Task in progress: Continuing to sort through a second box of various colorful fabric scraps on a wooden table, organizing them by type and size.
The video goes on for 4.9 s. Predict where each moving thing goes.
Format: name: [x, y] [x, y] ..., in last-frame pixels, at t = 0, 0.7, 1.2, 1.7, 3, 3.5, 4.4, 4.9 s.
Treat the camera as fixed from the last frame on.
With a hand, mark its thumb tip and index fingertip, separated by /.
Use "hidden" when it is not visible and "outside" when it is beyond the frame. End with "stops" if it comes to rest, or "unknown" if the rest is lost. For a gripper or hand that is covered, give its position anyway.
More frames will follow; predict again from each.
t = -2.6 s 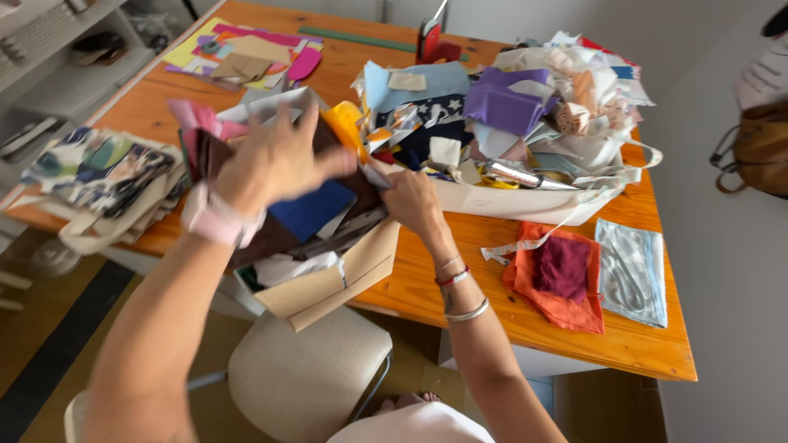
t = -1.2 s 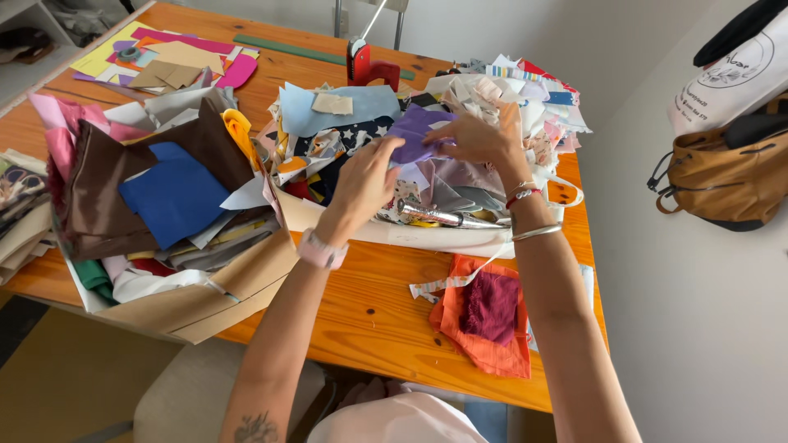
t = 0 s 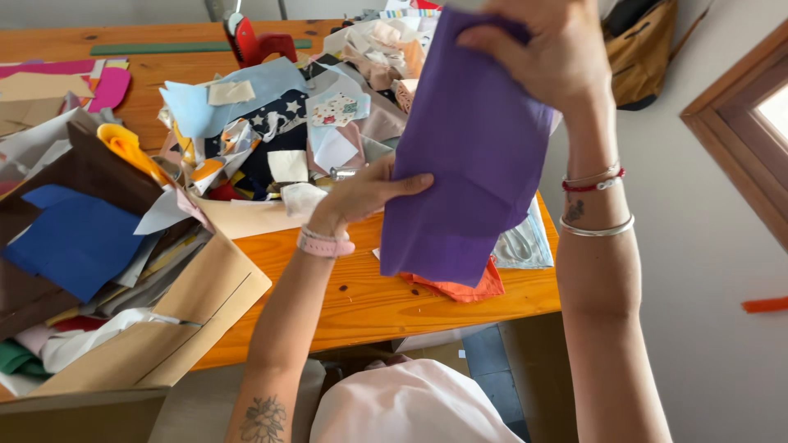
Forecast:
purple fabric piece: [468, 148] [390, 164] [402, 198] [402, 178] [510, 174] [381, 241] [356, 254] [356, 254]
small floral fabric scrap: [335, 110] [335, 110] [335, 110] [335, 110] [335, 110] [335, 110] [268, 107] [272, 116]
left hand: [429, 179]/[445, 178] [377, 157]/[416, 152] [330, 159]/[349, 164] [410, 178]/[407, 152] [478, 274]/[466, 237] [408, 271]/[416, 250] [272, 116]/[269, 107] [341, 148]/[329, 118]
right hand: [457, 40]/[469, 37] [424, 152]/[411, 116] [489, 144]/[483, 134] [469, 212]/[435, 144] [528, 197]/[531, 195] [366, 315]/[356, 278] [406, 100]/[407, 79] [360, 127]/[367, 98]

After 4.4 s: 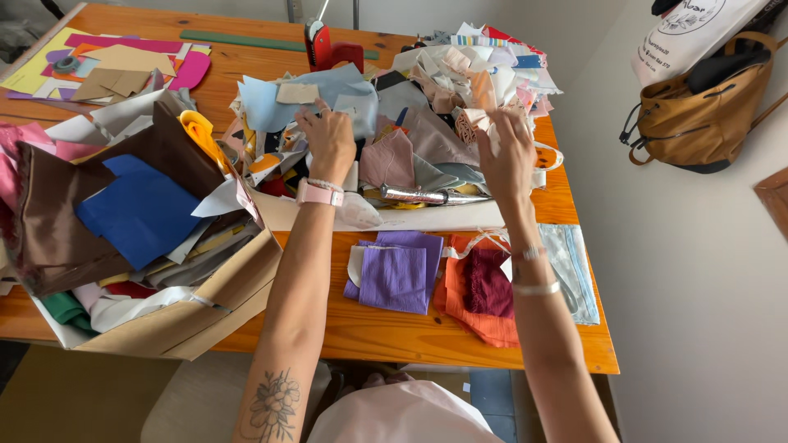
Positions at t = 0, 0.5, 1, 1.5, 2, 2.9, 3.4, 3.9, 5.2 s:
shiny silver roll: [425, 197] [425, 197] [425, 197] [425, 197] [425, 197] [472, 173] [645, 80] [540, 82] [457, 157]
yellow fabric piece: hidden hidden hidden hidden hidden hidden hidden [423, 205] [398, 202]
small floral fabric scrap: [339, 113] [340, 123] [340, 123] [340, 123] [340, 123] [357, 259] [319, 139] stops
dusty pink fabric scrap: [388, 160] [397, 162] [380, 113] [356, 134] [341, 110] stops
left hand: [341, 123]/[340, 114] [399, 164]/[394, 133] [369, 91]/[353, 77] [370, 182]/[350, 130] [336, 129]/[322, 118] [349, 270]/[358, 259] [438, 190]/[463, 142] [416, 134]/[431, 118] [413, 161]/[414, 100]
right hand: [478, 130]/[483, 110] [422, 147]/[435, 119] [436, 107]/[444, 110] [411, 181]/[385, 143] [378, 219]/[372, 180] [456, 191]/[472, 178] [617, 51]/[579, 87] [508, 83]/[501, 106] [404, 197]/[408, 190]

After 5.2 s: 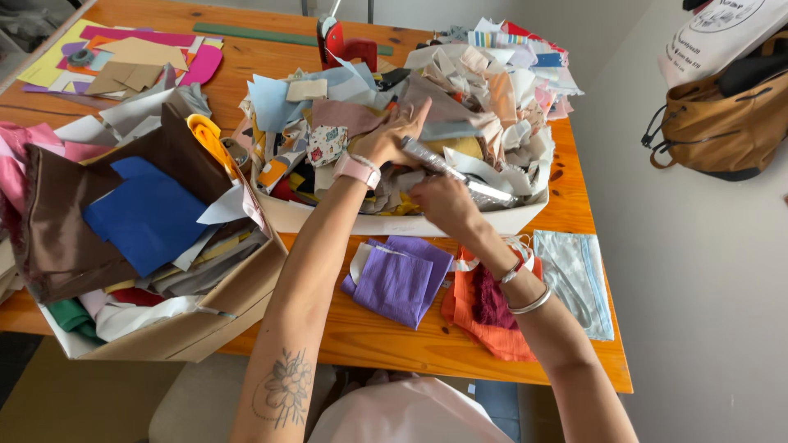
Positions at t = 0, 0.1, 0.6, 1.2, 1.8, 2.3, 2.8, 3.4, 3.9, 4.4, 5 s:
brown cardboard box of fabrics: [148, 240] [148, 240] [148, 240] [148, 240] [157, 243] [112, 237] [123, 222] stops
yellow fabric piece: [404, 207] [417, 191] [382, 101] [134, 173] [127, 196] stops
left hand: [420, 165]/[423, 103] [420, 141]/[424, 95] [373, 124]/[385, 86] [90, 172]/[9, 186] [329, 237]/[321, 205] [296, 231]/[290, 201] [334, 193]/[335, 177] [355, 166]/[347, 152] [358, 183]/[355, 180] [356, 160]/[355, 128] [341, 147]/[340, 133]
right hand: [409, 202]/[414, 195] [424, 178]/[423, 170] [405, 7]/[402, 29] [138, 118]/[132, 86] [326, 191]/[304, 176] [363, 202]/[308, 175] [349, 137]/[341, 99] [349, 121]/[334, 91] [353, 157]/[302, 121] [395, 183]/[385, 181] [377, 176]/[363, 180]

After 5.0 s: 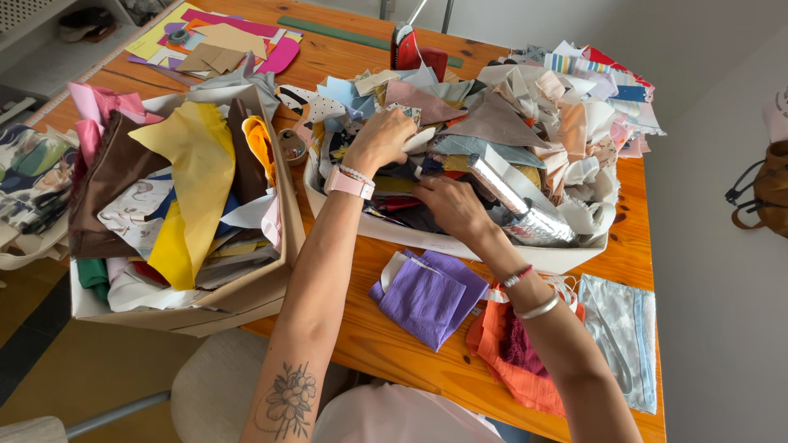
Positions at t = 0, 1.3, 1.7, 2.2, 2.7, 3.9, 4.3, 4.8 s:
burgundy fabric with silver-white backing: hidden hidden hidden hidden hidden [435, 163] [441, 123] [469, 120]
animal print fabric with pale backing: hidden hidden hidden hidden hidden hidden [437, 99] [407, 49]
left hand: [399, 157]/[401, 144] [422, 163]/[408, 106] [401, 177]/[407, 100] [383, 191]/[412, 124] [388, 173]/[414, 119] [409, 137]/[408, 110] [431, 113]/[420, 99] [438, 203]/[430, 123]
right hand: [431, 194]/[415, 195] [417, 153]/[425, 153] [424, 132]/[425, 131] [429, 196]/[426, 177] [444, 163]/[438, 154] [422, 177]/[408, 149] [491, 164]/[472, 135] outside/[537, 1]

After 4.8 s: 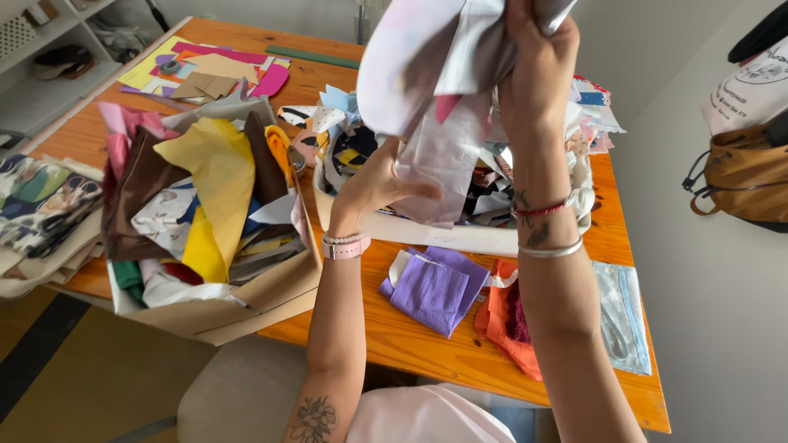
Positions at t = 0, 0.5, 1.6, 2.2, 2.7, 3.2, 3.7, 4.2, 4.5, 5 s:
shiny silver roll: [514, 189] [514, 189] [514, 189] [514, 189] [514, 189] [514, 189] [510, 181] [705, 149] [531, 142] [473, 187]
burgundy fabric with silver-white backing: [462, 117] [421, 127] [255, 216] [223, 212] [189, 226] stops
animal print fabric with pale backing: [404, 62] [367, 61] [207, 151] [162, 81] [224, 101] [436, 37] [427, 124] [429, 101] stops
left hand: [437, 196]/[422, 128] [391, 218]/[389, 211] [171, 180]/[156, 171] [104, 48]/[93, 64] outside [357, 12]/[350, 6] [434, 111]/[435, 83] [484, 226]/[499, 224] [458, 236]/[473, 223] [469, 177]/[483, 172]
right hand: [506, 5]/[509, 18] outside [297, 260]/[287, 172] [234, 183]/[219, 168] [278, 114]/[342, 20] [513, 11]/[501, 15] [515, 212]/[522, 195] [648, 165]/[678, 147] [509, 187]/[537, 158] [522, 205]/[503, 184]

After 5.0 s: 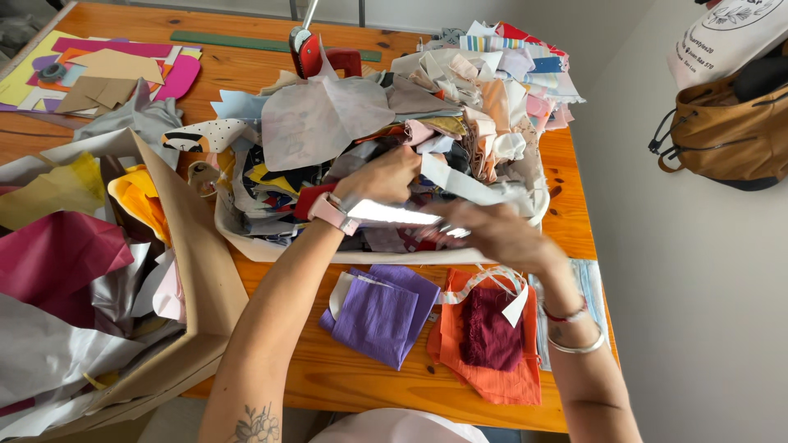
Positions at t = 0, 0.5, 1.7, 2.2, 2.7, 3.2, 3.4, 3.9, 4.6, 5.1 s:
shiny silver roll: [400, 217] [355, 242] hidden hidden hidden hidden hidden hidden hidden hidden
left hand: [405, 191]/[422, 183] [402, 177]/[443, 160] [474, 184]/[492, 169] [440, 146]/[432, 139] [440, 152]/[427, 146] [417, 116]/[409, 105] [416, 152]/[395, 113] [356, 168]/[383, 151] [381, 125]/[363, 137] [359, 151]/[363, 138]
right hand: [460, 230]/[434, 210] [373, 249]/[387, 233] [477, 219]/[480, 218] [450, 147]/[444, 125] [425, 119]/[435, 81] [428, 172]/[417, 158] [477, 166]/[465, 149] [460, 188]/[452, 186] [385, 169]/[376, 165] [406, 133]/[413, 109]

